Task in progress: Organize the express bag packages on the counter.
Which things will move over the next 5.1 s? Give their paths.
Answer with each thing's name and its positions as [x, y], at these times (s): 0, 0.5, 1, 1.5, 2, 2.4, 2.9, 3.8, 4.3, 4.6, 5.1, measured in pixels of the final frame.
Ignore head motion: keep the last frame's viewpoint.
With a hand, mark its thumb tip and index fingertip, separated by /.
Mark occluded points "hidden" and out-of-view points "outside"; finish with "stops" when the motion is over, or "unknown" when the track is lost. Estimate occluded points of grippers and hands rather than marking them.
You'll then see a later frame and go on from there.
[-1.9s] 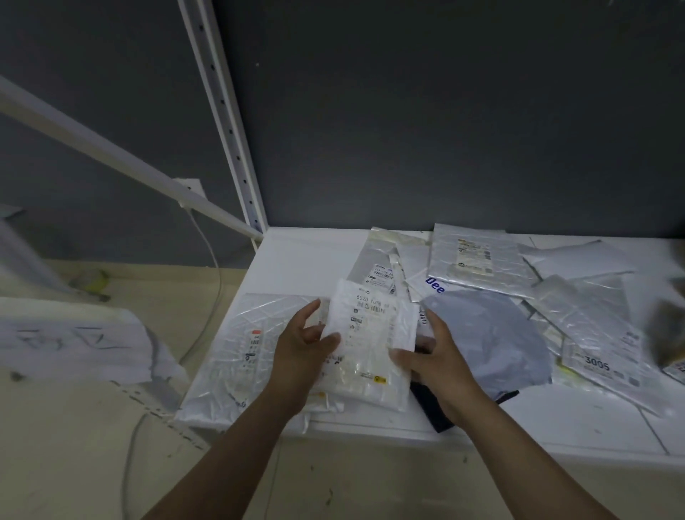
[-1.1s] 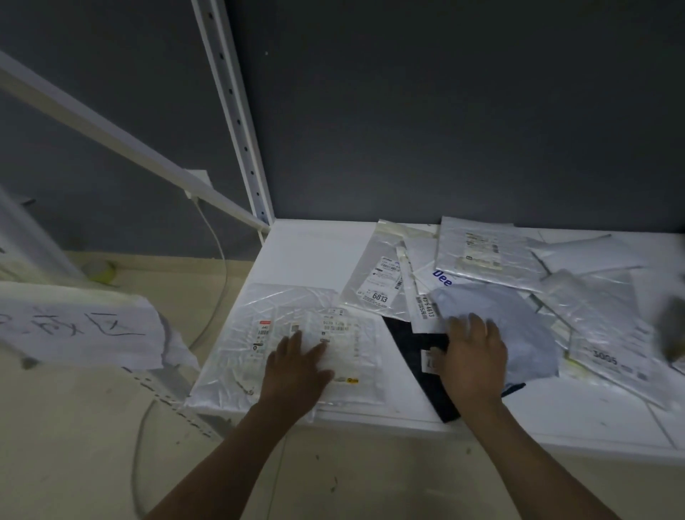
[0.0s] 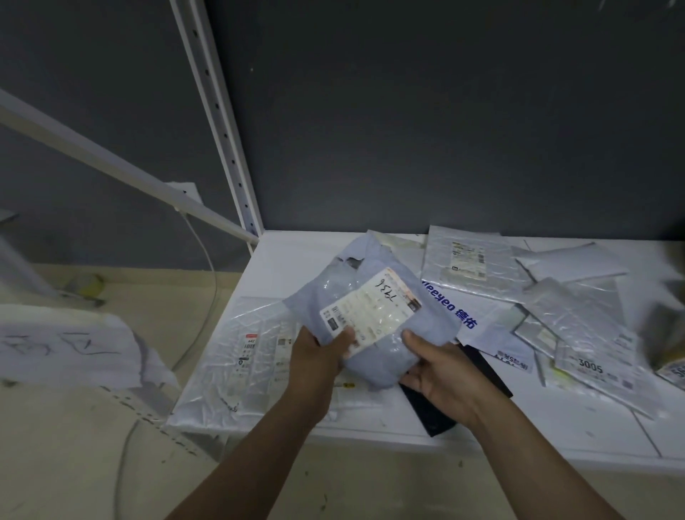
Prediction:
small white bubble mailer with yellow mark: [348, 388] [348, 388] [348, 388] [348, 388] [348, 388] [348, 388] [348, 388] [348, 388] [348, 388] [314, 367] [273, 343]
gray-blue bag marked 7936: [371, 311] [352, 374] [381, 359] [348, 366] [372, 373] [393, 369] [393, 369] [393, 369] [393, 369] [346, 358] [297, 360]
black plastic mailer: [441, 407] [441, 407] [441, 407] [441, 407] [473, 379] [489, 388] [504, 393] [528, 382] [537, 347] [450, 352] [365, 371]
translucent white flat mailer: [281, 354] [281, 354] [281, 354] [281, 354] [281, 354] [281, 354] [281, 354] hidden hidden hidden [257, 332]
left hand: [352, 333]/[340, 313] [341, 319]/[342, 318] [327, 375]/[313, 344] [329, 373]/[316, 346] [376, 387]/[365, 355] [371, 411]/[354, 379] [398, 391]/[379, 380] [449, 371]/[445, 310] [392, 355]/[373, 311] [339, 369]/[309, 328] [306, 372]/[237, 339]
right hand: [401, 334]/[390, 326] [397, 345]/[417, 290] [416, 360]/[420, 358] [391, 361]/[403, 348] [411, 410]/[441, 356] [468, 383]/[473, 375] [495, 435]/[470, 413] [511, 348]/[518, 339] [530, 342]/[519, 320] [454, 349]/[448, 334] [386, 362]/[389, 353]

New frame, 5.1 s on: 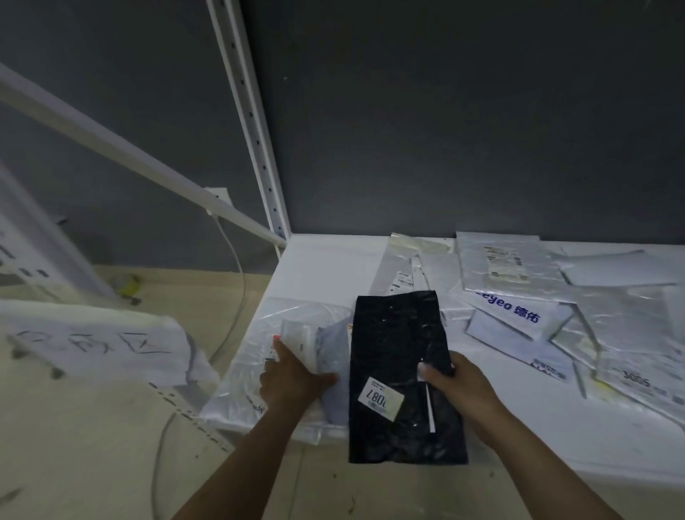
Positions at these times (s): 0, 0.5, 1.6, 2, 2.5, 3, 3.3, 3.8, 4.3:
small white bubble mailer with yellow mark: [307, 345] [293, 296] [337, 341] [349, 391] [344, 369] [356, 357] [365, 380] [380, 421] [380, 421]
gray-blue bag marked 7936: [336, 365] [309, 308] [399, 344] [406, 362] [399, 365] [420, 377] [429, 378] [451, 384] [451, 384]
black plastic mailer: [405, 377] [385, 355] [300, 337] [312, 331] stops
translucent white flat mailer: [291, 335] [276, 295] [322, 336] [333, 374] [326, 363] [326, 349] [316, 345] stops
long silvery bag labeled 6813: [401, 268] [401, 268] [401, 268] [401, 268] [401, 268] [401, 268] [401, 268] [407, 276] [392, 245]
left hand: [338, 375]/[270, 340] [302, 320]/[287, 324] [359, 356]/[347, 336] [329, 374]/[301, 337] [317, 364]/[303, 339] [329, 376]/[336, 350] [382, 328]/[374, 315] [404, 308]/[383, 282] [375, 266]/[369, 259]
right hand: [419, 368]/[422, 359] [403, 365]/[416, 348] [416, 376]/[414, 374] [413, 390]/[445, 392] [402, 421]/[398, 393] [411, 419]/[412, 408] [433, 363]/[435, 359] [450, 343]/[454, 344] [457, 321]/[449, 313]

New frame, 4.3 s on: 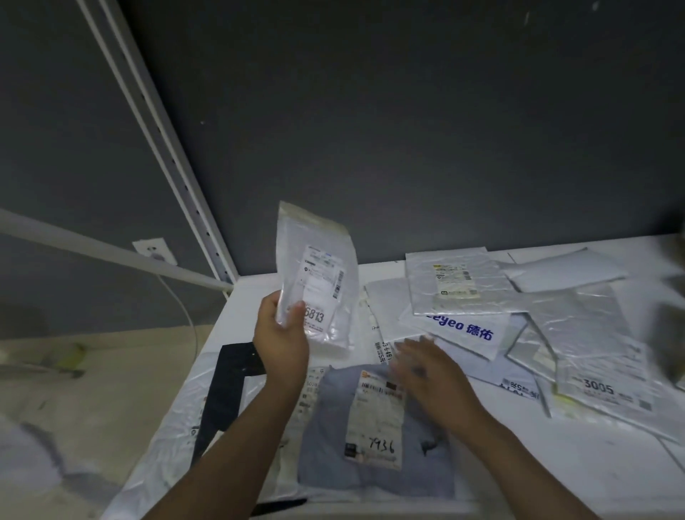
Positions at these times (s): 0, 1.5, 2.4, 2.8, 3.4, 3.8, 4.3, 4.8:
small white bubble mailer with yellow mark: [300, 423] [314, 398] [322, 408] [321, 403] [321, 396] stops
translucent white flat mailer: [253, 395] [288, 399] [286, 413] stops
long silvery bag labeled 6813: [317, 277] [194, 402] [272, 385] [267, 377] stops
large white bubble mailer with yellow-marked label: [458, 282] [458, 282] [458, 282] [458, 282] [458, 279] [478, 308] [384, 344] [257, 335]
left hand: [298, 301]/[292, 295] [159, 424]/[159, 405] [230, 432]/[234, 424] [364, 369]/[360, 348] [441, 313]/[432, 304] [429, 334]/[427, 323] [348, 372]/[333, 343] [211, 370]/[211, 354]
right hand: [389, 351]/[392, 342] [308, 484]/[306, 450] [279, 502]/[295, 432] [443, 388]/[450, 381] [490, 381]/[489, 370] [533, 312]/[512, 318] [451, 387]/[448, 393] [319, 501]/[329, 420]

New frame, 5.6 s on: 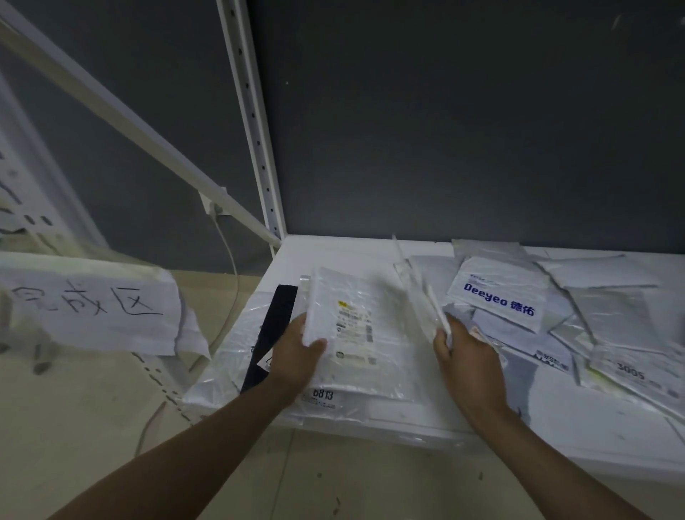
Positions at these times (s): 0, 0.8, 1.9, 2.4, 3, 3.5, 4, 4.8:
small white bubble mailer with yellow mark: [437, 311] [381, 349] [402, 335] stops
gray-blue bag marked 7936: [514, 381] [514, 381] [514, 381] [514, 381] [514, 381] [470, 364] [497, 318] [480, 366]
translucent white flat mailer: [417, 300] [340, 321] [320, 342] stops
large white bubble mailer with yellow-marked label: [356, 335] [308, 339] stops
white Deeyeo mailer: [501, 293] [501, 293] [516, 289] [537, 273] [530, 297] [393, 305] [432, 358] [459, 400]
left hand: [322, 339]/[313, 316] [371, 335]/[368, 322] [492, 285]/[490, 284] [494, 273]/[478, 259] [473, 279]/[446, 269] [353, 301]/[345, 291] [397, 333]/[387, 320] [443, 313]/[434, 299]
right hand: [438, 337]/[438, 320] [388, 409]/[401, 349] [533, 330]/[535, 300] [558, 273]/[555, 273] [558, 304]/[552, 305] [461, 413]/[457, 357] [515, 354]/[512, 314] [512, 344]/[504, 346]

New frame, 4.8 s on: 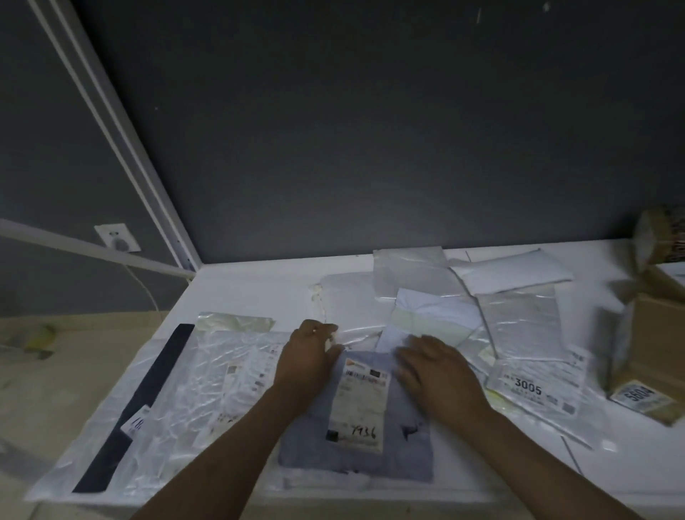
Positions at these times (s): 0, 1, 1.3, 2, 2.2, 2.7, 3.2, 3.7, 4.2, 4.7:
gray-blue bag marked 7936: [359, 413] [359, 413] [359, 413] [359, 413] [359, 396] [387, 339] [379, 396] [372, 413] stops
white mailer with red logo marked 83-5-25: [353, 300] [389, 267] [398, 286] [298, 350] [280, 361] [322, 389] [297, 424] stops
small white mailer marked 49-6: hidden hidden hidden [358, 303] [358, 303] [358, 303] [358, 303] [358, 303] [370, 291] [393, 286]
left hand: [338, 344]/[333, 328] [346, 241]/[352, 246] [336, 252]/[345, 254] [262, 321]/[260, 325] [246, 351]/[243, 354] [299, 381]/[290, 391] [292, 400]/[270, 370] [313, 349]/[303, 330] [362, 310]/[359, 299] [359, 262]/[364, 262]
right hand: [401, 375]/[402, 373] [424, 301]/[451, 270] [442, 302]/[453, 274] [363, 363]/[384, 316] [354, 435]/[355, 371] [412, 375]/[405, 335] [388, 447]/[381, 427] [393, 377]/[399, 380] [448, 336]/[449, 355] [414, 312]/[429, 278]

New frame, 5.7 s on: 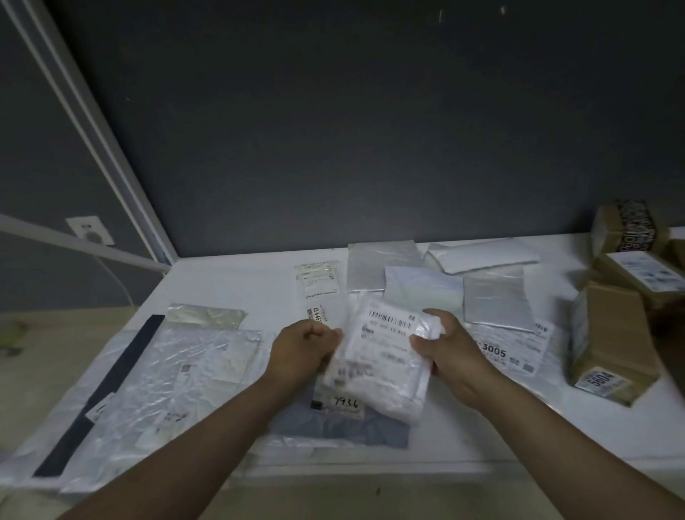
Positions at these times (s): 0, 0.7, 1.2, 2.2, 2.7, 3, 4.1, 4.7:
small white bubble mailer with yellow mark: [187, 402] [187, 402] [187, 402] [187, 402] [187, 402] [187, 402] [213, 388] hidden
translucent white flat mailer: [177, 381] [177, 381] hidden hidden hidden hidden [192, 381] [177, 388]
white Deeyeo mailer: [233, 365] [233, 365] [233, 365] [233, 365] [233, 365] [233, 365] [263, 378] hidden
small white mailer marked 49-6: [383, 357] [377, 373] [377, 373] [377, 373] [377, 373] [377, 373] [377, 373] [390, 348]
narrow white bubble mailer: [321, 295] [328, 294] [328, 249] [283, 283] [188, 338] [134, 351] [192, 375] [217, 353]
left hand: [337, 333]/[333, 345] [337, 326]/[305, 293] [302, 265]/[298, 264] [250, 293]/[229, 284] [180, 329]/[186, 334] [118, 342]/[122, 350] [206, 392]/[194, 369] [283, 391]/[274, 355]
right hand: [408, 340]/[410, 315] [373, 346]/[380, 322] [367, 318]/[376, 283] [342, 309]/[342, 311] [253, 438]/[289, 375] [178, 485]/[226, 382] [264, 452]/[265, 408] [370, 372]/[383, 347]

